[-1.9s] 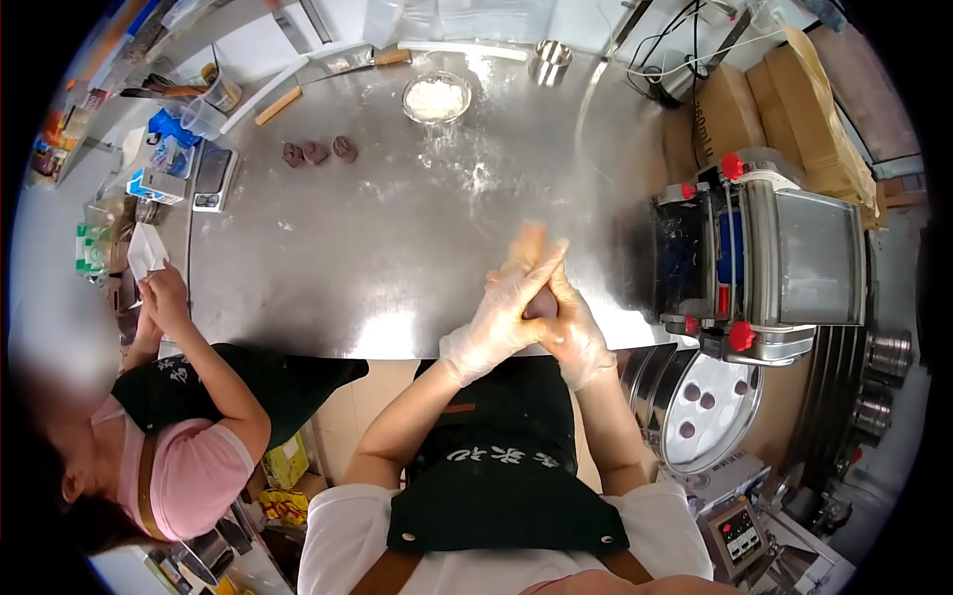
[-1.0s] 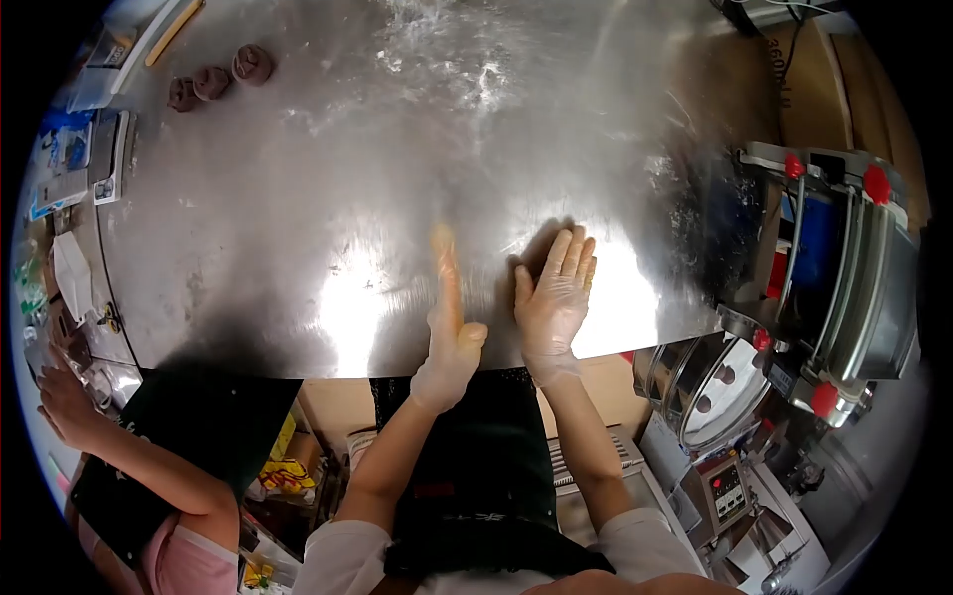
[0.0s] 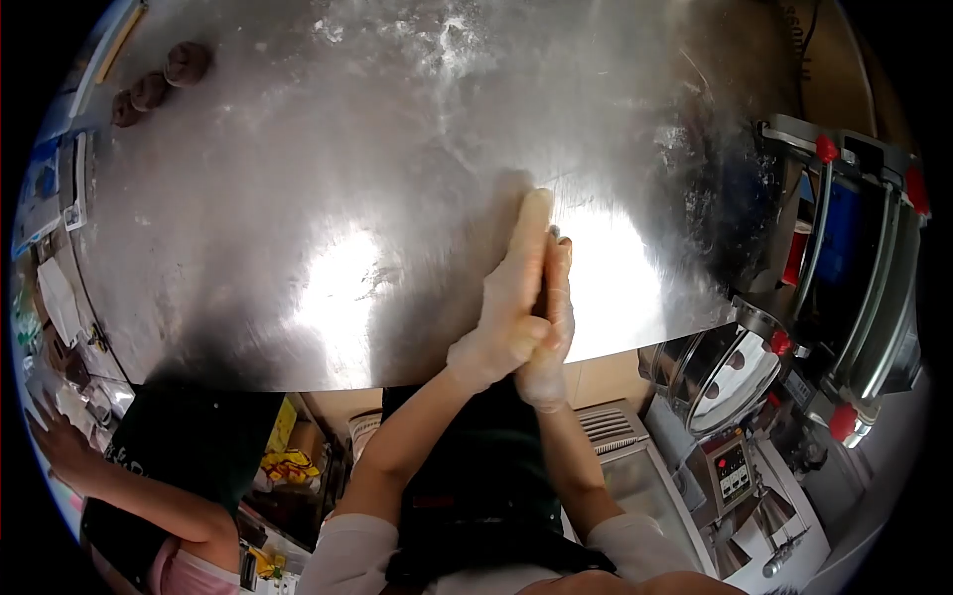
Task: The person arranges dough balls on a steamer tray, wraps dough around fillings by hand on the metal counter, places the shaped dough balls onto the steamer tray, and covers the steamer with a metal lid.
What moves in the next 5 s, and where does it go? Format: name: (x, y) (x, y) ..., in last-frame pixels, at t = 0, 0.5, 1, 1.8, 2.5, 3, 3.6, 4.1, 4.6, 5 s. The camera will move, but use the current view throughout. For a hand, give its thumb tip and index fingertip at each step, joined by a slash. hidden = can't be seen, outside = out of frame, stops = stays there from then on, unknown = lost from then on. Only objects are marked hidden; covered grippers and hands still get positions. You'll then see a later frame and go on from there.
purple dough ball: (542, 297) (544, 292) (541, 295) (535, 301) (528, 303) (529, 290) (522, 297) (530, 279) (754, 400) (757, 320)
left hand: (548, 326)/(530, 205) (537, 359)/(522, 222) (557, 286)/(543, 185) (522, 361)/(504, 249) (519, 358)/(497, 246) (528, 301)/(507, 197) (498, 312)/(488, 235) (449, 246)/(453, 211) (470, 241)/(481, 198) (458, 233)/(474, 191)
right hand: (573, 330)/(557, 246) (594, 303)/(580, 215) (557, 315)/(554, 224) (573, 291)/(568, 206) (580, 303)/(575, 214) (548, 326)/(541, 242) (615, 292)/(606, 230) (514, 304)/(524, 256) (732, 395)/(755, 384) (742, 316)/(755, 309)

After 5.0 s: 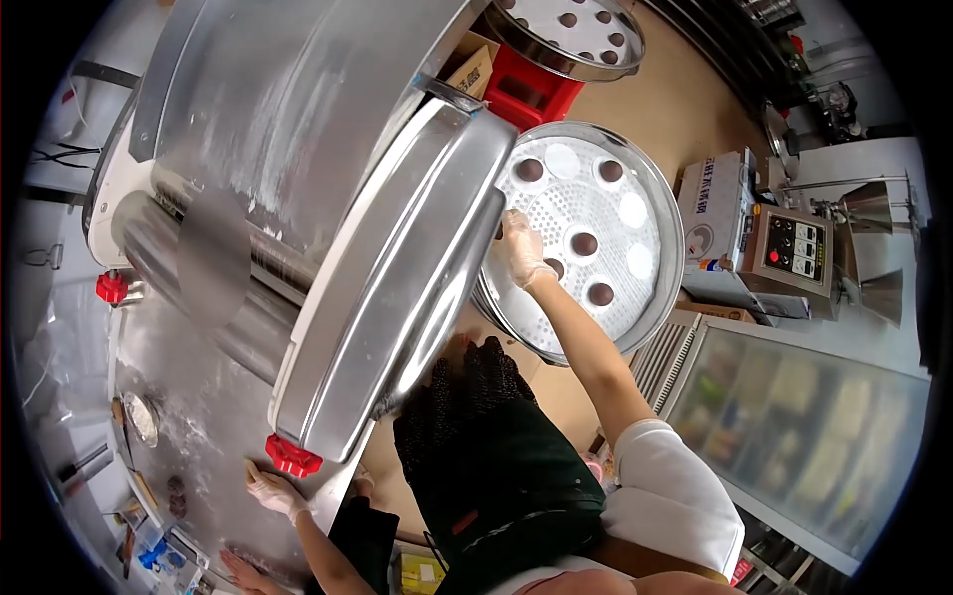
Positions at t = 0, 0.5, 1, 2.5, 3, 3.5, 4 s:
purple dough ball: (176, 485) (176, 485) (176, 485) (270, 475) (263, 472) (265, 467) hidden
left hand: (260, 471)/(244, 459) (259, 467)/(259, 461) (270, 470)/(247, 460) (260, 496)/(242, 494) (271, 473)/(260, 466) (274, 474)/(267, 463) (285, 480)/(267, 464)
right hand: (495, 243)/(502, 214) (446, 372)/(446, 355) (247, 425)/(227, 405) (244, 453)/(240, 447) (232, 451)/(239, 448) (238, 445)/(242, 439) (252, 452)/(247, 446)

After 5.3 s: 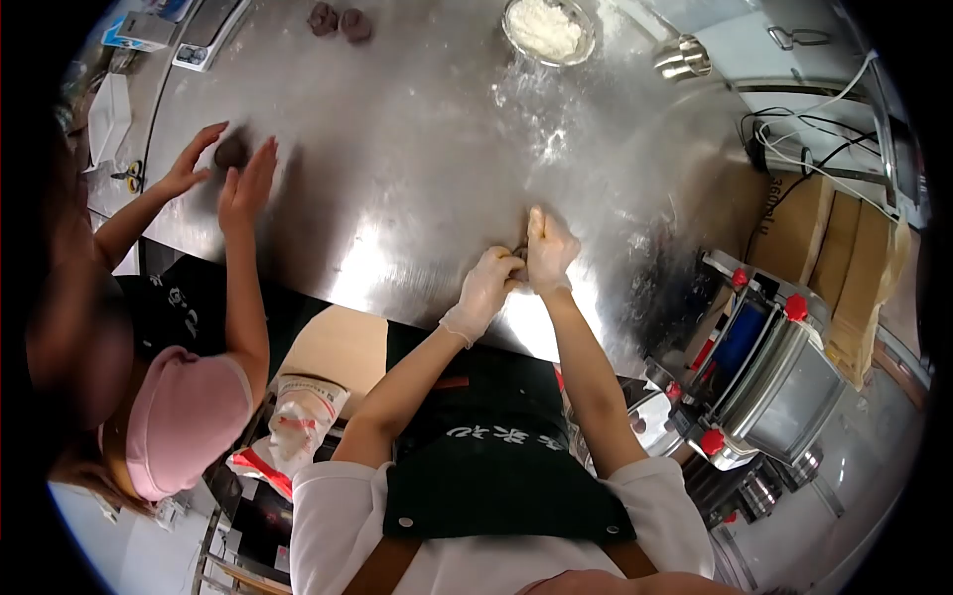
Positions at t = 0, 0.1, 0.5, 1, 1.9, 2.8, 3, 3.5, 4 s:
purple dough ball: (520, 262) (522, 265) (530, 272) (538, 274) (538, 290) (523, 282) (509, 282) (517, 270) (531, 270)
left hand: (517, 284)/(516, 267) (518, 283)/(521, 271) (522, 274)/(522, 271) (529, 292)/(543, 283) (523, 289)/(541, 284) (522, 303)/(528, 285) (519, 294)/(512, 271) (523, 283)/(519, 264) (524, 280)/(526, 263)
right hand: (531, 213)/(535, 232) (538, 223)/(537, 241) (551, 233)/(545, 251) (554, 245)/(553, 252) (573, 277)/(557, 275) (550, 272)/(547, 271) (511, 243)/(517, 246) (520, 226)/(530, 245) (552, 227)/(551, 247)

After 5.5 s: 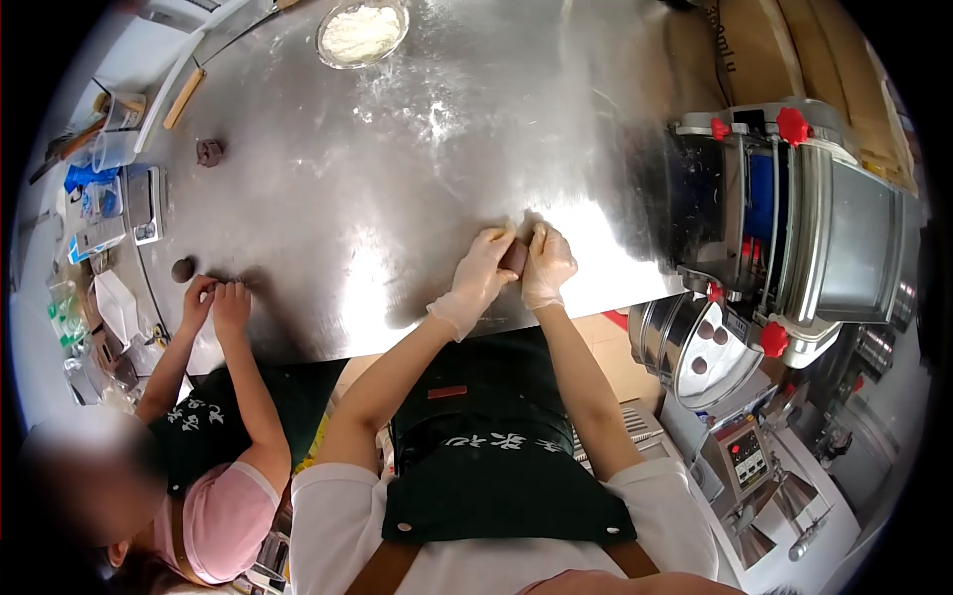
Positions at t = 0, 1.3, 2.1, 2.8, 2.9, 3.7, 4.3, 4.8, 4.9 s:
purple dough ball: (514, 257) (496, 234) (504, 271) hidden hidden (514, 282) (514, 282) (513, 278) (499, 272)
left hand: (515, 275)/(519, 235) (492, 253)/(499, 212) (498, 287)/(511, 250) (521, 303)/(530, 253) (518, 303)/(525, 277) (558, 313)/(517, 218) (536, 277)/(483, 190) (543, 278)/(510, 192) (537, 282)/(502, 202)
right hand: (541, 226)/(541, 228) (513, 199)/(514, 209) (519, 235)/(521, 241) (567, 274)/(562, 268) (561, 271)/(554, 266) (549, 241)/(490, 226) (534, 228)/(465, 228) (524, 203)/(456, 208) (528, 217)/(448, 226)

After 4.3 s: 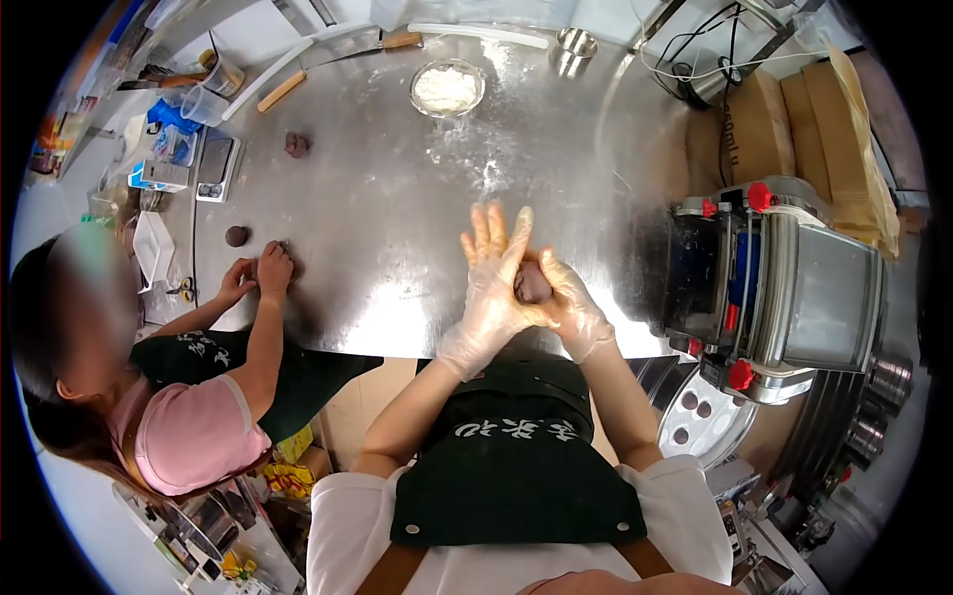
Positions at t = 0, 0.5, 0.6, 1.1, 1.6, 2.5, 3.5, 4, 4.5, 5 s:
purple dough ball: (532, 283) (531, 280) (523, 271) (528, 275) (544, 282) (572, 295) (548, 316) (528, 309) (512, 303) (499, 299)
left hand: (547, 284)/(523, 211) (553, 282)/(540, 216) (548, 280)/(533, 225) (563, 284)/(545, 224) (557, 292)/(543, 240) (582, 300)/(574, 244) (556, 327)/(560, 262) (498, 338)/(505, 299) (456, 305)/(439, 274) (486, 321)/(486, 286)
right hand: (551, 243)/(503, 243) (547, 228)/(499, 228) (548, 235)/(494, 235) (567, 249)/(518, 228) (574, 266)/(531, 243) (586, 267)/(554, 242) (560, 281)/(524, 275) (525, 322)/(485, 298) (490, 290)/(519, 267) (522, 298)/(526, 273)

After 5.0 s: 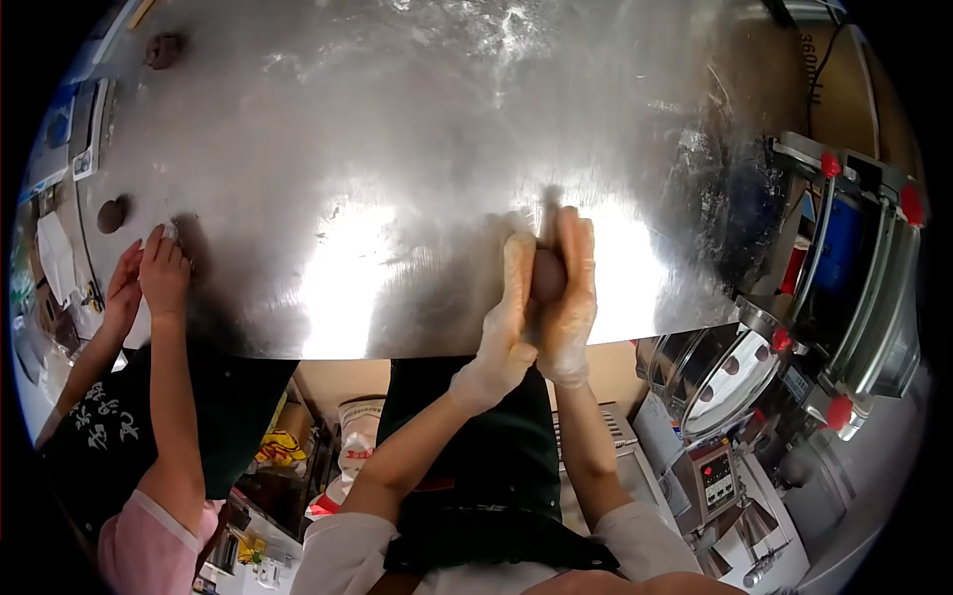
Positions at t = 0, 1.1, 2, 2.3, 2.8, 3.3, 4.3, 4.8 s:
purple dough ball: (546, 275) (544, 272) (540, 286) (537, 287) (537, 284) hidden hidden (533, 296)
left hand: (532, 340)/(511, 238) (535, 299)/(512, 181) (523, 347)/(506, 237) (533, 332)/(508, 229) (526, 259)/(517, 192) (545, 284)/(522, 205) (548, 264)/(525, 183) (523, 333)/(513, 239)
right hand: (599, 286)/(586, 219) (557, 307)/(562, 226) (570, 282)/(563, 199) (557, 271)/(556, 197) (569, 293)/(561, 218) (551, 271)/(546, 201) (566, 297)/(553, 213) (596, 279)/(584, 207)

